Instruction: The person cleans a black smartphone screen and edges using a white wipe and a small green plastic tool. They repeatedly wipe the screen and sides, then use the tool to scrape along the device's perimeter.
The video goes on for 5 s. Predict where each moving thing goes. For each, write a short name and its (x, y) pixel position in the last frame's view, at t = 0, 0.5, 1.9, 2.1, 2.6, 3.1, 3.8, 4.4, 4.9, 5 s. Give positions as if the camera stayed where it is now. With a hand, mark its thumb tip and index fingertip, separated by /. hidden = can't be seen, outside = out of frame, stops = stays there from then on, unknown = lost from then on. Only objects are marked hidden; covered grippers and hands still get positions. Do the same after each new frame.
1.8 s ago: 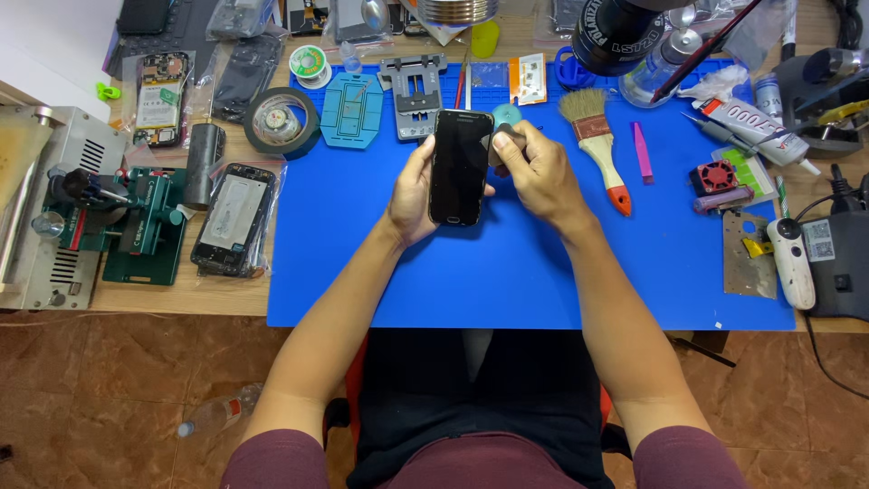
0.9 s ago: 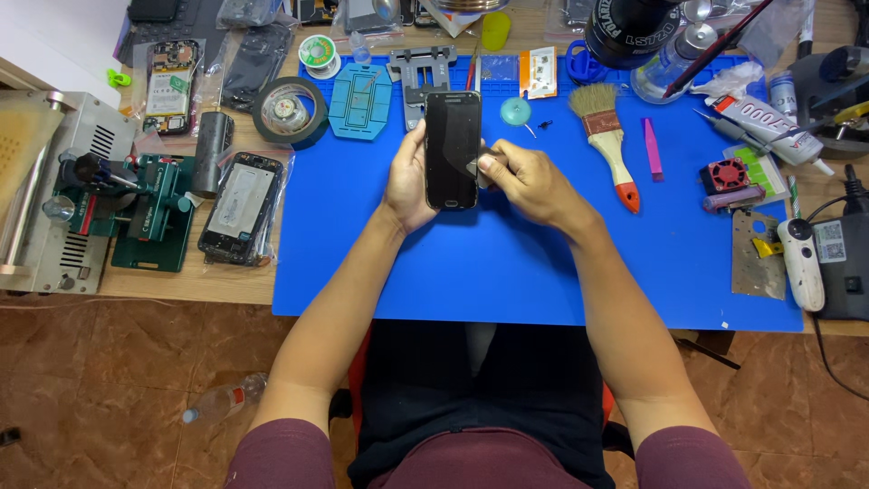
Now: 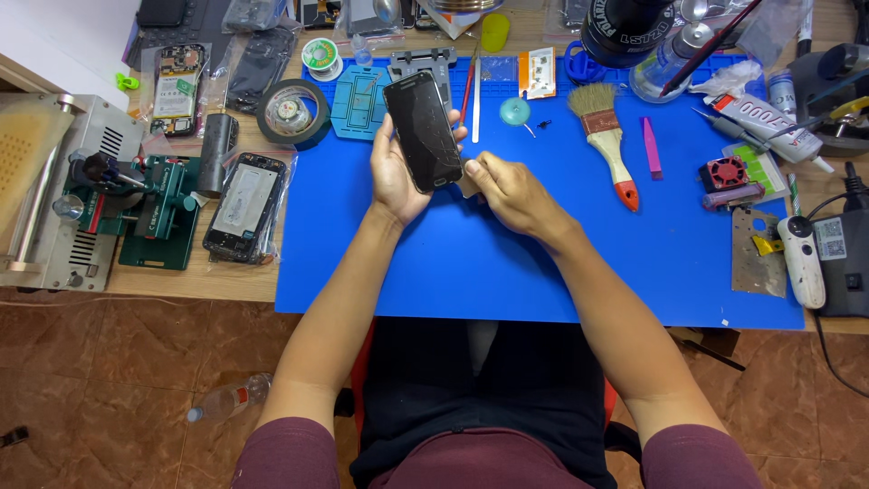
cracked black-bordered screen glass: (424, 132) (419, 132) (423, 138) (422, 139) (424, 139) (429, 140) (520, 135) (538, 210) stops
star-shaped metal pry tool: (468, 183) (460, 188) (459, 195) (458, 195) (461, 196) (465, 195) (558, 192) (605, 201) (645, 209) (653, 210)
left hand: (391, 117)/(437, 110) (383, 120)/(434, 114) (385, 121)/(435, 125) (385, 122)/(433, 126) (387, 123)/(438, 122) (394, 124)/(436, 117) (371, 109)/(426, 108) stops
right hand: (471, 170)/(480, 196) (459, 171)/(477, 199) (452, 179)/(462, 203) (453, 179)/(461, 203) (454, 179)/(462, 205) (457, 182)/(468, 207) (546, 175)/(552, 199) (551, 275)/(548, 252) (559, 234)/(593, 194) (556, 249)/(593, 200)

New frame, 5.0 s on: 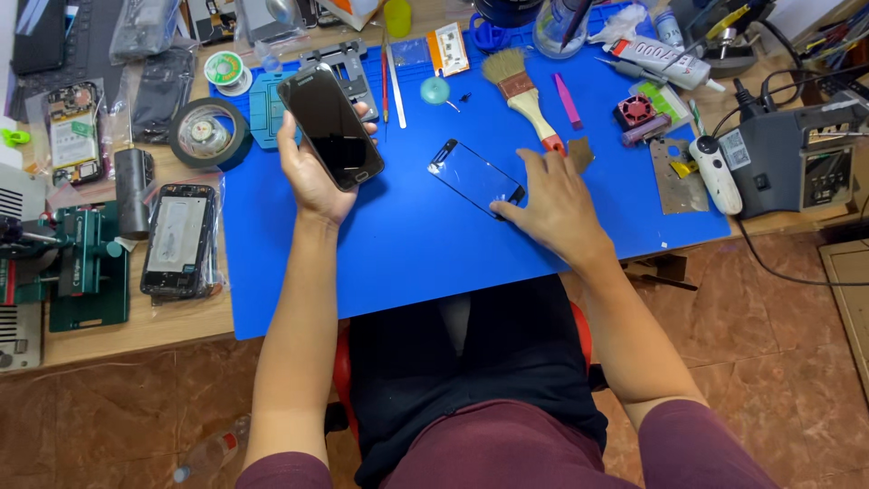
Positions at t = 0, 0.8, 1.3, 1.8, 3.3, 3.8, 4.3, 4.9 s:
black smartphone: (330, 126) (336, 134) (350, 137) (354, 136) (374, 144) (392, 158) (393, 158) (394, 165)
crumpled white wipe: (619, 26) (619, 26) (616, 24) outside (558, 59) (409, 121) (406, 192) (401, 165)
left hand: (288, 115)/(340, 104) (295, 117)/(344, 107) (308, 119)/(365, 104) (314, 117)/(370, 103) (343, 116)/(396, 115) (394, 143)/(398, 120) (396, 145)/(402, 127) (396, 150)/(403, 135)
right hand: (501, 214)/(523, 159) (481, 220)/(503, 175) (616, 23)/outside outside (582, 63)/(568, 67) (423, 128)/(411, 128) (419, 202)/(407, 201) (409, 174)/(402, 177)

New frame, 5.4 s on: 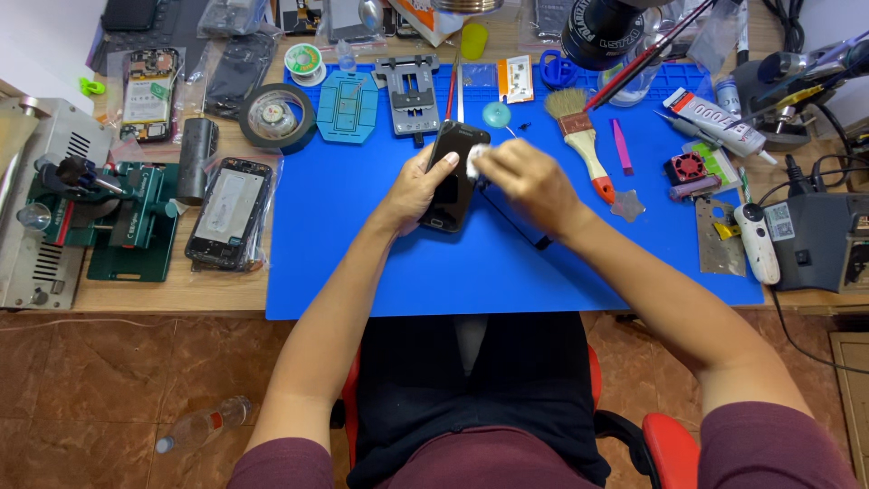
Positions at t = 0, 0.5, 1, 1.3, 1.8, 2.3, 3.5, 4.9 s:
black smartphone: (452, 177) (449, 171) (450, 177) (449, 179) (448, 181) (451, 178) (402, 137) (403, 140)
crumpled white wipe: (477, 159) (477, 144) (462, 129) (461, 124) (458, 131) (475, 124) (439, 162) (416, 169)
left hand: (459, 162)/(466, 152) (439, 143)/(473, 158) (440, 144)/(483, 167) (447, 145)/(477, 164) (445, 144)/(478, 164) (447, 144)/(483, 164) (363, 116)/(425, 118) (365, 120)/(430, 125)
right hand: (490, 167)/(479, 168) (474, 143)/(476, 140) (454, 129)/(462, 125) (453, 132)/(466, 123) (447, 139)/(457, 121) (462, 128)/(465, 123) (446, 168)/(442, 156) (415, 171)/(420, 170)

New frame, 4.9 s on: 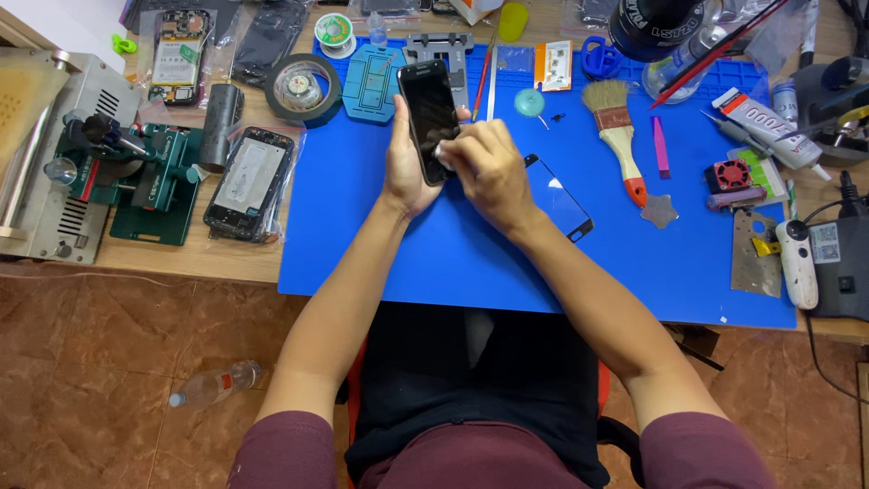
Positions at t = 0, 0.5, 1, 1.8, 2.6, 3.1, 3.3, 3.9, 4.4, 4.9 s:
black smartphone: (432, 121) (434, 114) (469, 153) (467, 157) (444, 124) (414, 112) (405, 112) (400, 111) (421, 114) (446, 123)
crumpled white wipe: (443, 152) (433, 164) (453, 144) hidden hidden (439, 154) (441, 154) (445, 153) (548, 124) (757, 71)
left hand: (394, 97)/(462, 107) (395, 102)/(465, 113) (434, 122)/(491, 132) (423, 113)/(510, 135) (383, 99)/(469, 98) (384, 98)/(446, 85) (389, 99)/(433, 81) (385, 99)/(427, 77) (415, 98)/(445, 90) (445, 106)/(476, 101)
right hand: (441, 155)/(446, 154) (428, 173)/(432, 173) (456, 154)/(453, 154) (456, 149)/(460, 149) (436, 181)/(437, 179) (440, 159)/(447, 159) (433, 171)/(439, 166) (444, 154)/(453, 156) (548, 118)/(546, 114) (750, 67)/(760, 56)

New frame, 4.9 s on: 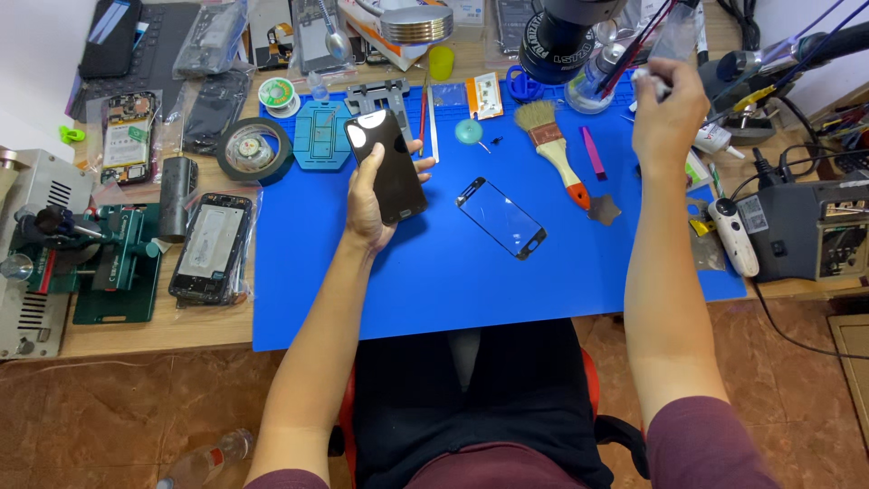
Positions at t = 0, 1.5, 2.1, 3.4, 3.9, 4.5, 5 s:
black smartphone: (387, 166) (424, 191) (430, 196) (418, 186) (424, 192) (418, 188) (393, 176)
crumpled white wipe: (649, 82) (446, 147) (434, 143) (484, 151) (442, 173) (424, 239) (418, 216)
left hand: (382, 151)/(411, 142) (408, 160)/(460, 174) (419, 167)/(463, 189) (415, 167)/(434, 161) (422, 177)/(432, 172) (418, 172)/(427, 172) (382, 158)/(390, 157)
right hand: (643, 78)/(648, 69) (445, 155)/(447, 153) (432, 149)/(435, 144) (473, 149)/(473, 144) (441, 175)/(453, 176) (426, 243)/(431, 244) (424, 226)/(421, 223)

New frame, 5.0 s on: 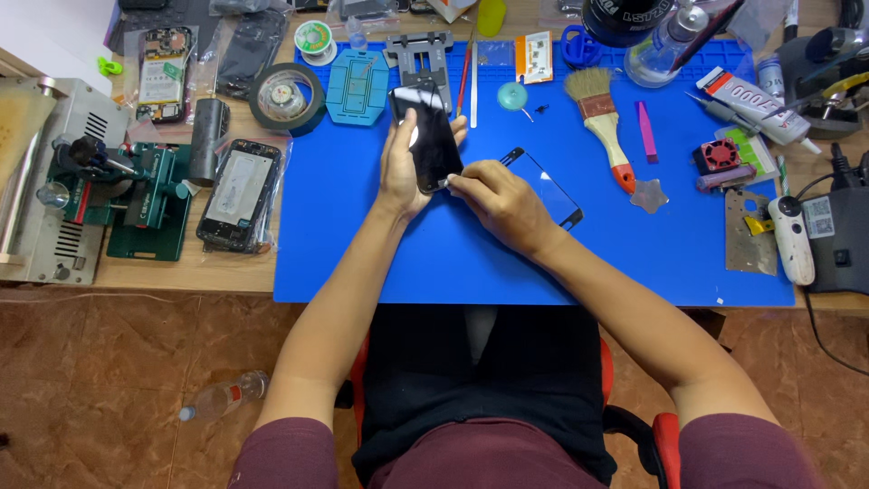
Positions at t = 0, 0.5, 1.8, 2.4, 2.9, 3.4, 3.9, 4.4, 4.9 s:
black smartphone: (428, 136) (403, 130) (414, 128) (476, 190) (466, 164) (469, 170) (472, 175) (480, 179) (465, 163)
crumpled white wipe: (449, 181) (428, 183) (464, 180) (508, 141) (500, 135) (491, 143) (520, 138) (528, 146) (572, 136)
left hand: (418, 116)/(426, 115) (387, 109)/(409, 97) (399, 111)/(416, 82) (495, 188)/(512, 175) (484, 159)/(486, 147) (498, 169)/(498, 159) (501, 171)/(501, 166) (493, 158)/(498, 166) (461, 123)/(482, 137)
right hand: (454, 192)/(452, 189) (432, 198)/(432, 191) (463, 177)/(457, 172) (498, 139)/(500, 131) (499, 146)/(504, 137) (486, 144)/(496, 141) (508, 132)/(513, 131) (508, 149)/(520, 147) (560, 138)/(559, 130)

